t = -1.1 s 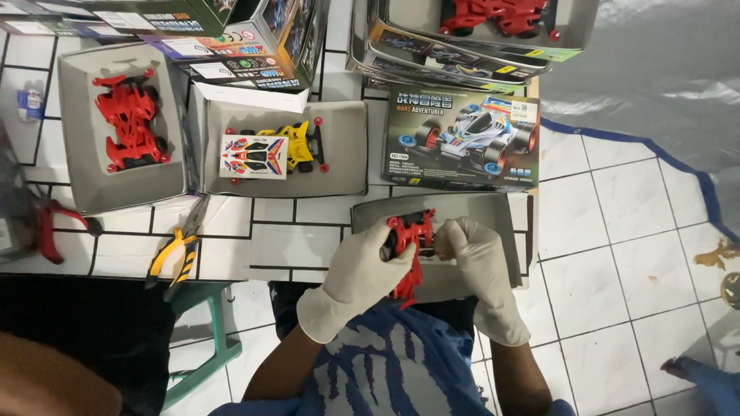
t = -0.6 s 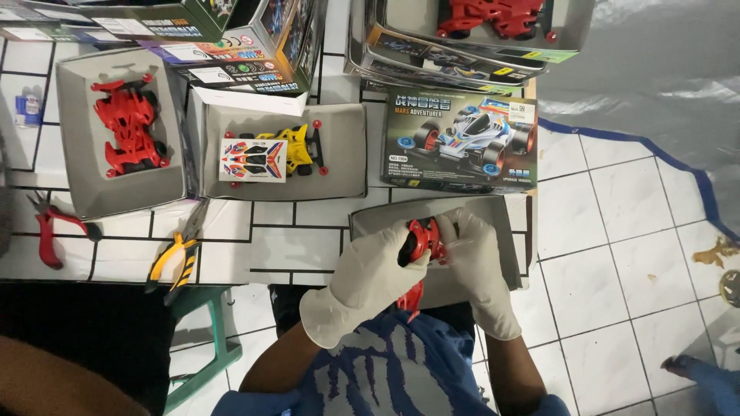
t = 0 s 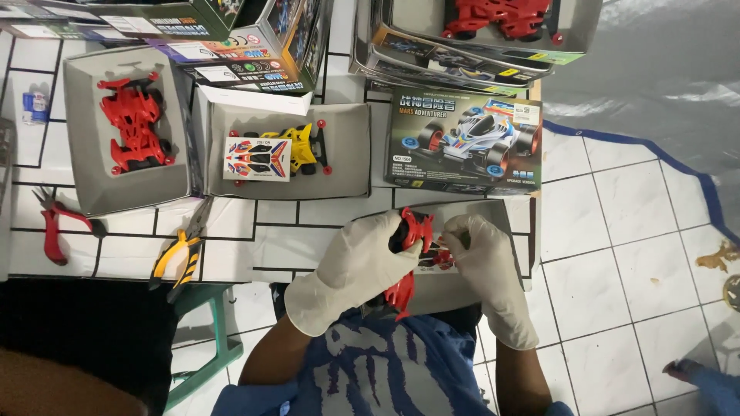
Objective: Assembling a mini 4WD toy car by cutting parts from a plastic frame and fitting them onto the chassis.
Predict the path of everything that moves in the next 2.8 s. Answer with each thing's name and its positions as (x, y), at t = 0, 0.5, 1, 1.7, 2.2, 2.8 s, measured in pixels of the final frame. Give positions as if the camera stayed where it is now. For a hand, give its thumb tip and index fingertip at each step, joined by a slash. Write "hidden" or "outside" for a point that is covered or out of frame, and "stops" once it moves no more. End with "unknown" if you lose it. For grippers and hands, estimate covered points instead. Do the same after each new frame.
red mini 4WD toy car chassis: (407, 257) (405, 266) (392, 268) (414, 268) stops
left hand: (414, 242)/(397, 242) (418, 258)/(398, 256) (408, 255)/(399, 258) (429, 263)/(416, 260) (425, 261)/(415, 259) (415, 269)/(407, 267)
right hand: (443, 235)/(444, 229) (431, 243)/(429, 236) (438, 268)/(439, 267) (428, 231)/(429, 244) (430, 231)/(432, 236) (440, 242)/(435, 247)

